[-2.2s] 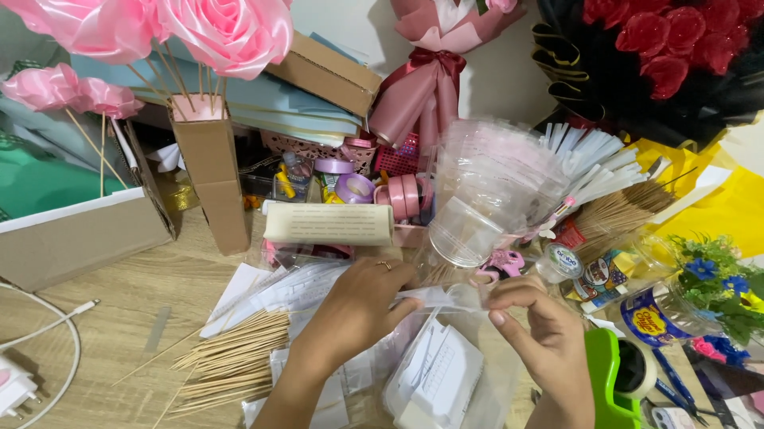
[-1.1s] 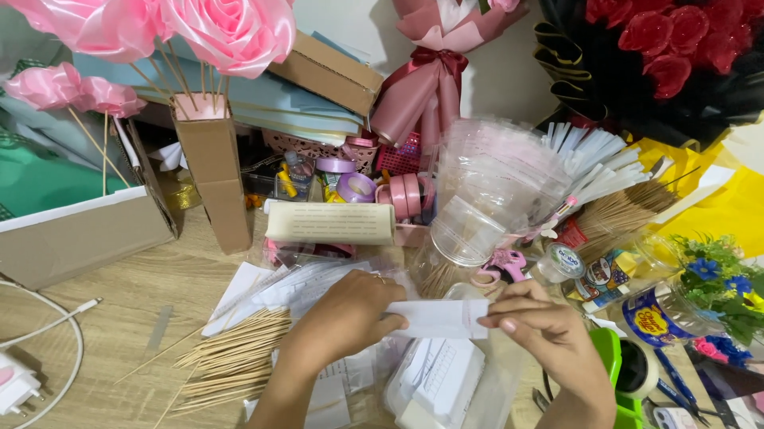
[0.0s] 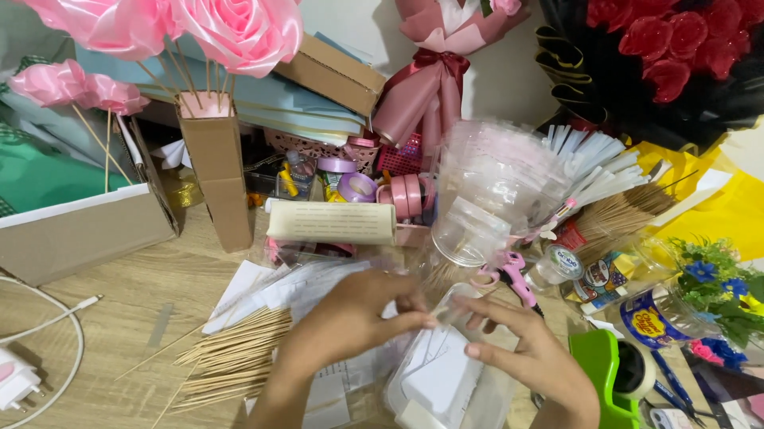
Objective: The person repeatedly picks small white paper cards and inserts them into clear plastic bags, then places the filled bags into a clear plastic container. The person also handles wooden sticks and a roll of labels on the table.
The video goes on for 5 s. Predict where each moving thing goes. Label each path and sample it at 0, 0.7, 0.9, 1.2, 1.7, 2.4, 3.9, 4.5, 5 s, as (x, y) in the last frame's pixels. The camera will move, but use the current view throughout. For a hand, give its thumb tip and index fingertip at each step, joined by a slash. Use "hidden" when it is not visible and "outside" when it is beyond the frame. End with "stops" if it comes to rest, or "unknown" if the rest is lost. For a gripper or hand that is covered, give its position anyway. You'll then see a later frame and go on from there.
clear plastic sleeve on a wooden stick: (460, 300) (712, 303) (614, 263) (487, 258) (498, 175) (625, 85) hidden hidden hidden
left hand: (433, 322)/(421, 318) (467, 292)/(462, 294) (432, 261)/(434, 263) (330, 221)/(345, 234) (312, 216)/(331, 229) (371, 236)/(395, 240) (354, 296)/(358, 299) (367, 267)/(369, 274) (398, 263)/(398, 266)
right hand: (466, 348)/(453, 305) (595, 306)/(595, 293) (580, 322)/(571, 313) (524, 312)/(505, 311) (501, 236)/(493, 223) (536, 187)/(536, 180) (536, 293)/(536, 266) (523, 303)/(515, 279) (511, 293)/(503, 274)

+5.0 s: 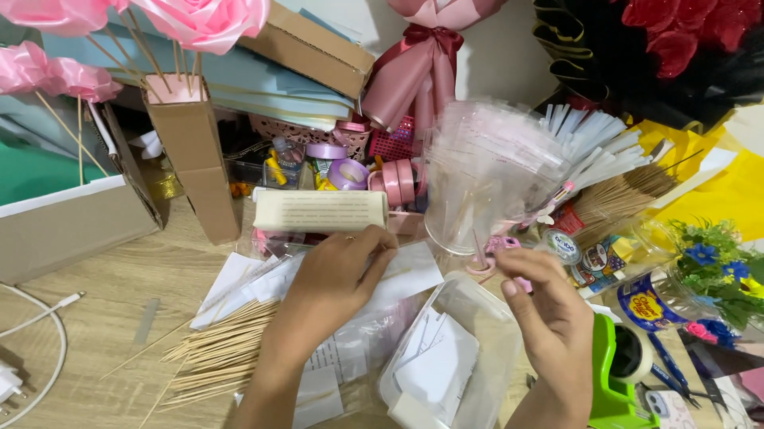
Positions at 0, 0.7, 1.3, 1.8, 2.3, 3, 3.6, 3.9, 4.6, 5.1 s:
white paper card: (403, 272) (417, 305) (413, 309) (495, 294) (450, 355) (438, 363) stops
clear plastic sleeve on a wooden stick: (420, 265) (438, 297) (429, 306) (384, 287) (350, 175) (540, 232) (560, 153) (497, 168) hidden hidden
left hand: (389, 253)/(389, 256) (417, 302)/(395, 300) (409, 305)/(401, 305) (360, 288)/(359, 292) (335, 225)/(345, 234) (455, 283)/(453, 229) (360, 277)/(353, 254) (367, 300)/(360, 282) (364, 251)/(365, 253) (405, 266)/(402, 269)
right hand: (507, 283)/(499, 263) (487, 287)/(499, 292) (444, 307)/(439, 306) (550, 289)/(551, 290) (471, 323)/(472, 332) (487, 303)/(487, 291) (490, 217)/(496, 211) (457, 233)/(460, 231) (526, 273)/(532, 241) (479, 283)/(482, 251)

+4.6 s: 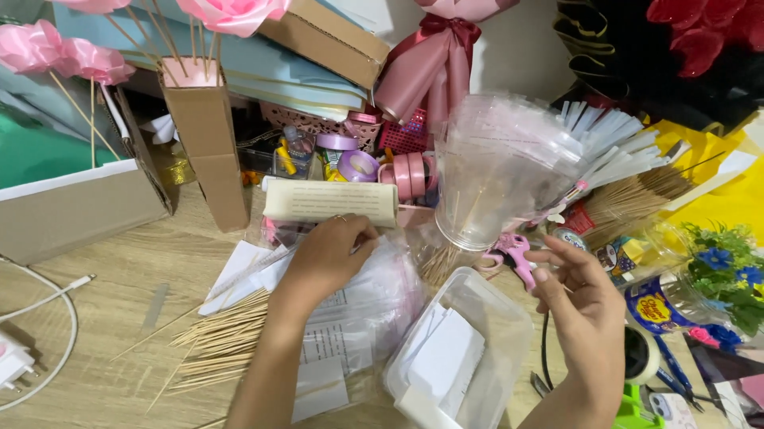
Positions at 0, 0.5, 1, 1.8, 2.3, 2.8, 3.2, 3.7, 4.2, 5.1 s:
white card with printed grid: hidden (410, 292) (416, 305) (423, 309) (519, 297) (453, 358) stops
clear plastic sleeve on a wooden stick: hidden (425, 286) (437, 297) (431, 306) (389, 270) (221, 136) (525, 230) (601, 136) (523, 166) hidden
left hand: (373, 243)/(374, 245) (418, 259)/(414, 263) (435, 295)/(401, 289) (419, 315)/(393, 315) (366, 274)/(360, 281) (315, 219)/(305, 219) (459, 276)/(455, 217) (346, 251)/(344, 246) (355, 263)/(354, 258) (397, 268)/(391, 263)
right hand: (538, 270)/(545, 239) (490, 279)/(494, 247) (485, 291)/(484, 293) (462, 311)/(442, 301) (617, 311)/(589, 302) (462, 323)/(450, 292) (493, 305)/(483, 298) (513, 208)/(516, 202) (490, 241)/(494, 220) (475, 286)/(472, 283)

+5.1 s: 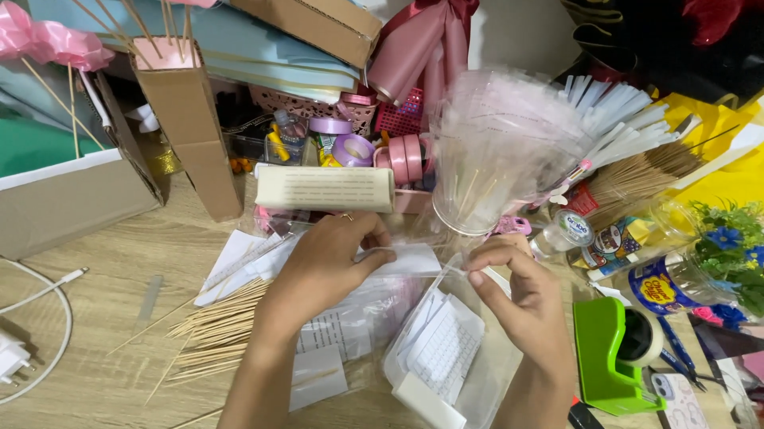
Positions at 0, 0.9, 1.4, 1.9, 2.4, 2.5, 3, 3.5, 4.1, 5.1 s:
white paper card: (403, 261) (398, 274) (403, 276) (428, 279) (468, 351) (445, 349) stops
clear plastic sleeve on a wooden stick: (427, 260) (418, 271) (418, 275) (405, 281) (343, 192) (351, 192) (449, 242) outside (606, 127) hidden
left hand: (390, 257)/(384, 252) (373, 268)/(367, 270) (375, 272)/(365, 269) (377, 278)/(371, 275) (326, 215)/(319, 217) (329, 219)/(320, 220) (434, 280)/(425, 274) (346, 224)/(346, 214) (360, 281)/(353, 274) (397, 248)/(391, 249)
right hand: (471, 274)/(467, 271) (529, 287)/(510, 270) (469, 298)/(448, 286) (502, 285)/(485, 272) (506, 302)/(489, 314) (491, 294)/(481, 299) (421, 333)/(414, 329) (691, 279)/(708, 277) (517, 198)/(525, 188) (542, 272)/(543, 242)

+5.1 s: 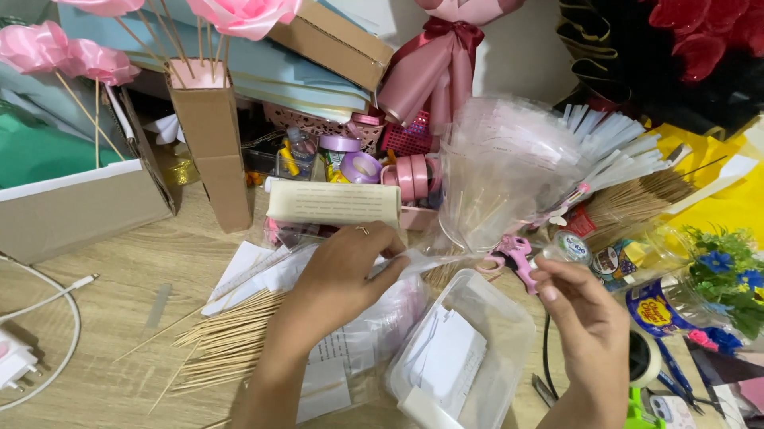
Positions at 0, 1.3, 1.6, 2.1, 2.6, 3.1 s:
white card with printed grid: (420, 262) (428, 303) (435, 299) (535, 291) (459, 356) (449, 361)
clear plastic sleeve on a wooden stick: (439, 260) (440, 302) (424, 299) (400, 260) (413, 232) (569, 294)
left hand: (405, 261)/(399, 263) (433, 293)/(424, 292) (412, 316)/(408, 299) (342, 279)/(339, 284) (367, 256)/(368, 259) (477, 318)/(466, 312)
right hand: (543, 288)/(543, 259) (459, 325)/(444, 305) (484, 319)/(467, 303) (630, 315)/(599, 304) (486, 326)/(481, 342) (501, 318)/(495, 293)

